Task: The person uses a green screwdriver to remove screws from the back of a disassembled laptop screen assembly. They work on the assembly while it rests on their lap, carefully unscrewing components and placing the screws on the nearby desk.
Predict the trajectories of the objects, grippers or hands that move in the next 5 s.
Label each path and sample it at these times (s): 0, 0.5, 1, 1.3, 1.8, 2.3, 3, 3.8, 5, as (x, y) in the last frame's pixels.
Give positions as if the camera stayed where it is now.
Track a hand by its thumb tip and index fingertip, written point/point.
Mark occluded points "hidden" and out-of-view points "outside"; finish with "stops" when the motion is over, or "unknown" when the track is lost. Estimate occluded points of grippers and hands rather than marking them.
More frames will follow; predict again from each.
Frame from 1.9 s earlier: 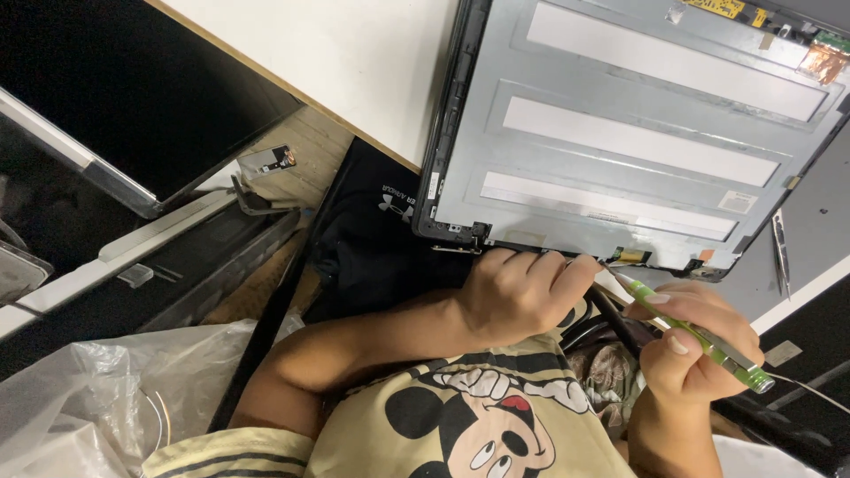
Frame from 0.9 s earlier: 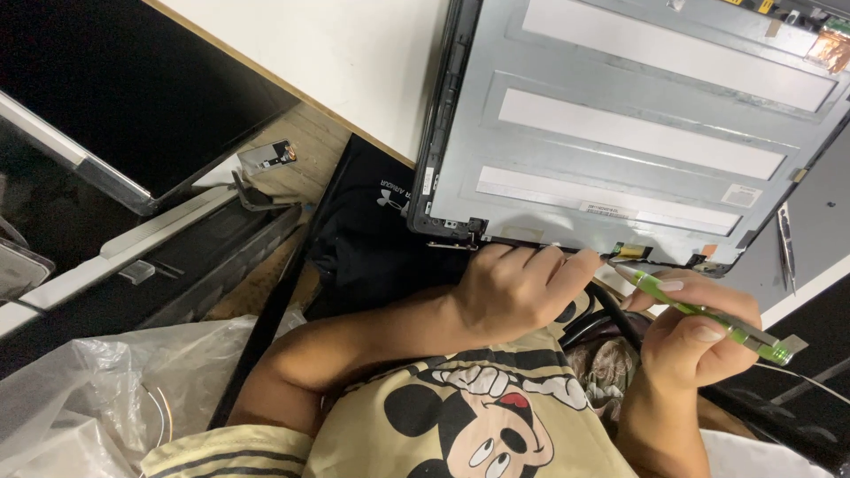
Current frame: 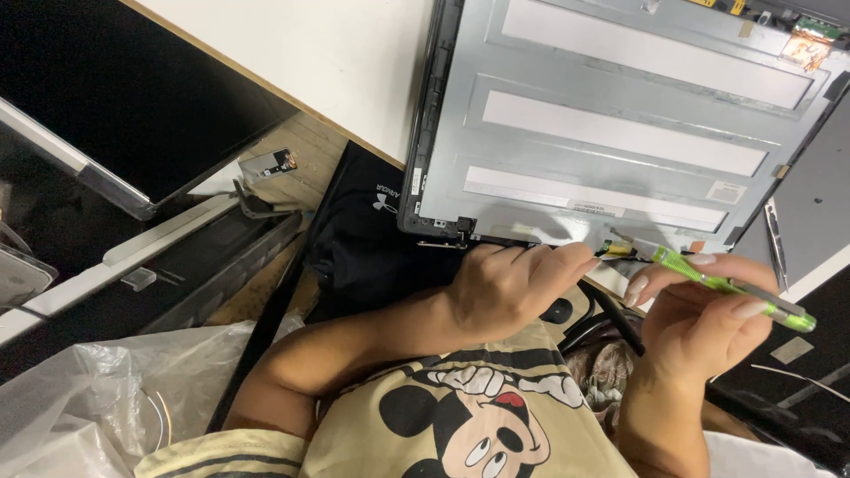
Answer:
green screwdriver: (717, 281) (729, 259) (728, 293) (733, 301) (756, 328) (718, 387) (740, 385) (699, 331) (673, 318)
left hand: (593, 265)/(586, 241) (577, 252)/(577, 262) (636, 279)/(629, 239) (635, 278)/(628, 261) (632, 301)/(644, 279) (612, 290)/(645, 285) (634, 319)/(664, 311) (598, 279)/(554, 281) (597, 257)/(551, 274)
right hand: (751, 303)/(702, 267) (750, 266)/(711, 249) (769, 313)/(725, 287) (774, 317)/(727, 292) (808, 353)/(747, 317) (707, 398)/(699, 364) (707, 378)/(710, 346) (660, 314)/(665, 296) (634, 293)/(644, 279)

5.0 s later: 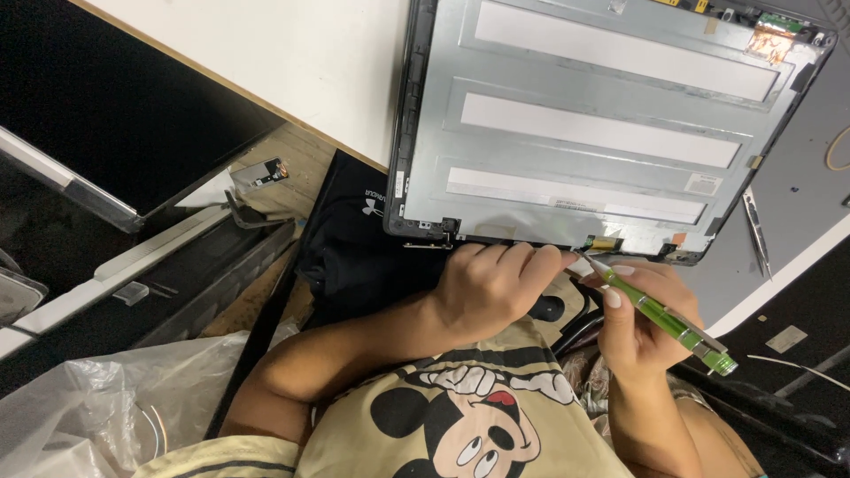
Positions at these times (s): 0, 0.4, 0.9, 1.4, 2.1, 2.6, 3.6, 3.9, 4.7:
left hand: (578, 254)/(535, 273) (575, 253)/(542, 267) (566, 258)/(578, 252) (574, 256)/(580, 246) (582, 254)/(584, 255) (574, 256)/(578, 239) (554, 249)/(582, 240) (590, 265)/(597, 257) (594, 270)/(611, 262)
right hand: (617, 289)/(627, 275) (608, 288)/(627, 275) (598, 287)/(634, 277) (623, 314)/(632, 301) (599, 306)/(650, 301) (610, 291)/(626, 281) (598, 299)/(630, 293) (590, 294)/(654, 302) (596, 321)/(667, 294)

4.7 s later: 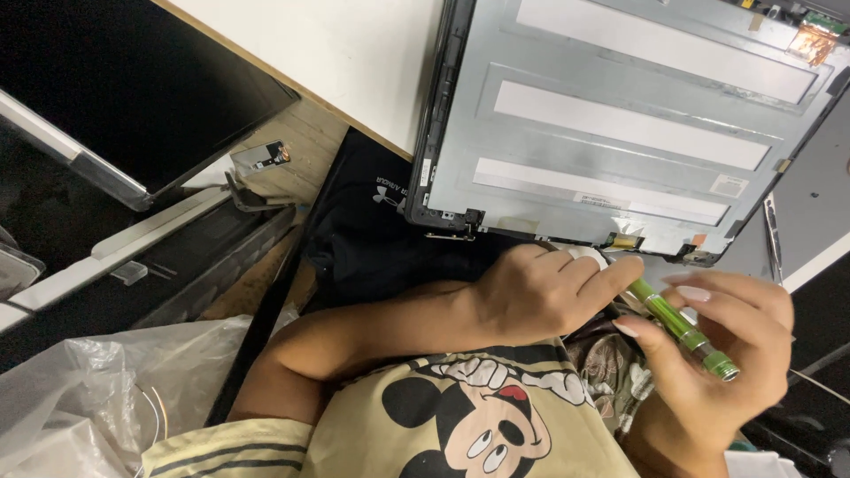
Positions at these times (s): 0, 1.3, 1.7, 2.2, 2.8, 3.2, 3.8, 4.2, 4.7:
green screwdriver: (667, 316) (695, 335) (676, 302) (713, 329) (688, 330) (662, 306) (635, 280) (629, 283) (651, 286)
left hand: (617, 267)/(636, 260) (644, 280)/(643, 272) (642, 270)/(660, 267) (645, 284)/(664, 276) (665, 305)/(674, 289) (646, 268)/(636, 278) (580, 271)/(523, 278) (579, 256)/(529, 274) (570, 258)/(528, 275)
right hand: (620, 319)/(695, 295) (666, 333)/(663, 310) (636, 312)/(687, 288) (710, 332)/(712, 315) (663, 360)/(717, 330) (725, 309)/(670, 273) (648, 289)/(651, 297) (630, 295)/(647, 292) (630, 286)/(667, 275)

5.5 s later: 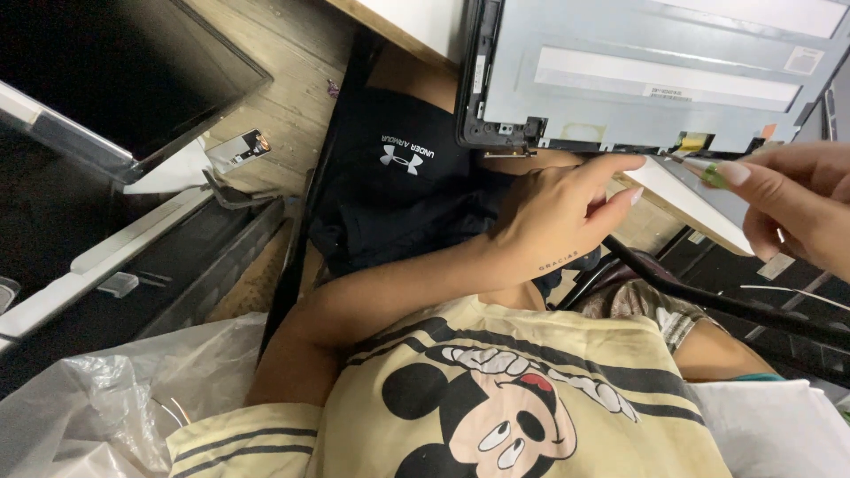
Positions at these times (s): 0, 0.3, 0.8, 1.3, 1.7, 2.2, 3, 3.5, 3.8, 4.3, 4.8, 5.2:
green screwdriver: (722, 177) (745, 179) (706, 164) (717, 173) (711, 162) (725, 168) (693, 170) (711, 175) (721, 171) (720, 168) (729, 168) (710, 171)
laptop screen assembly: (697, 11) (693, 19) (698, 8) outside outside outside outside outside outside outside outside outside
left hand: (634, 195)/(640, 165) (628, 197)/(637, 164) (640, 224)/(641, 155) (614, 229)/(641, 155) (616, 216)/(640, 152) (623, 218)/(642, 154) (625, 199)/(637, 149) (618, 197)/(607, 211) (617, 193)/(606, 213) (613, 198)/(596, 206) (614, 179)/(593, 207) (608, 194)/(616, 213)
right hand: (720, 165)/(707, 193) (739, 180)/(748, 169) (728, 174)/(731, 151) (721, 162)/(704, 171) (754, 175)/(730, 141) (730, 165)/(714, 183) (738, 187)/(709, 162) (707, 164)/(708, 185) (754, 232)/(738, 166) (727, 179)/(733, 197) (749, 183)/(744, 164) (707, 188)/(759, 156)

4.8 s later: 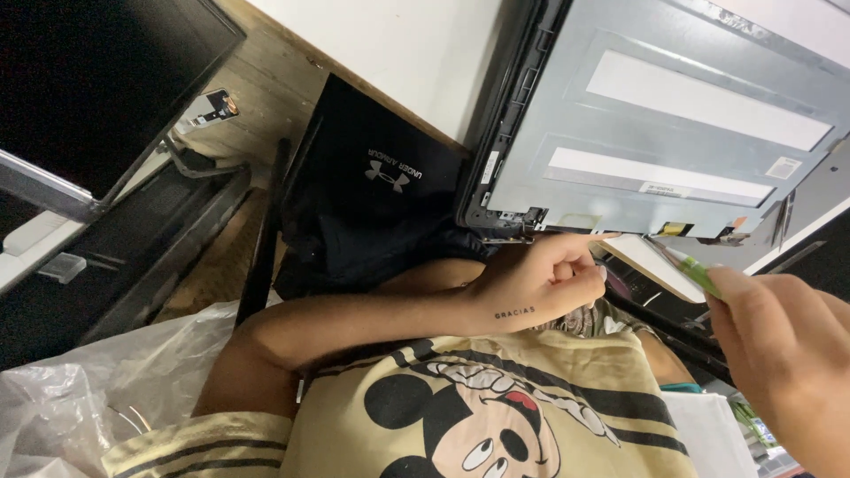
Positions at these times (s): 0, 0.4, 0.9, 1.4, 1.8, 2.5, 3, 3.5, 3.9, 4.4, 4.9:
green screwdriver: (701, 276) (684, 269) (694, 269) (703, 284) (677, 273) (704, 290) (713, 285) (707, 284) (674, 270) (668, 264) (701, 285)
left hand: (601, 277)/(578, 296) (593, 286)/(597, 302) (586, 305)/(631, 251) (590, 301)/(590, 301) (582, 300)/(576, 299) (590, 298)/(573, 292) (590, 293)/(577, 292) (587, 292)/(573, 290) (583, 295)/(620, 259) (578, 298)/(612, 279) (584, 298)/(573, 299)
right hand: (715, 294)/(715, 277) (679, 285)/(727, 265) (703, 274)/(688, 284) (703, 296)/(710, 279) (662, 296)/(719, 279) (699, 265)/(677, 290) (715, 298)/(719, 274) (707, 297)/(714, 270) (681, 272)/(717, 317) (676, 288)/(717, 269) (697, 260)/(661, 291)

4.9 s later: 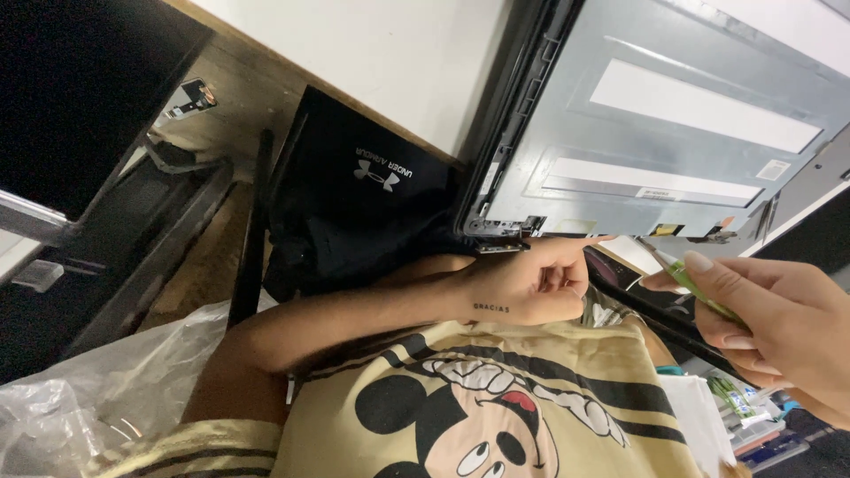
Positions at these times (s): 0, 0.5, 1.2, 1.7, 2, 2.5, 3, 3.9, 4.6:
green screwdriver: (691, 283) (677, 275) (680, 265) (689, 279) (724, 276) (695, 238) (676, 244) (653, 247) (653, 253)
laptop screen assembly: (701, 101) (692, 97) (695, 103) (701, 100) (694, 96) (704, 96) (704, 94) (744, 147) (776, 140)
left hand: (578, 299)/(567, 301) (578, 284)/(589, 285) (576, 297)/(613, 270) (583, 290)/(568, 298) (613, 270)/(617, 243) (593, 261)/(627, 237) (603, 261)/(629, 240) (631, 273)/(624, 276) (635, 260)/(638, 286)
right hand: (688, 259)/(652, 289) (719, 296)/(695, 270) (682, 281)/(697, 286) (698, 262)/(658, 285) (702, 281)/(704, 263) (646, 242)/(690, 192) (646, 233)/(678, 191) (620, 237)/(644, 224) (636, 247)/(649, 228)

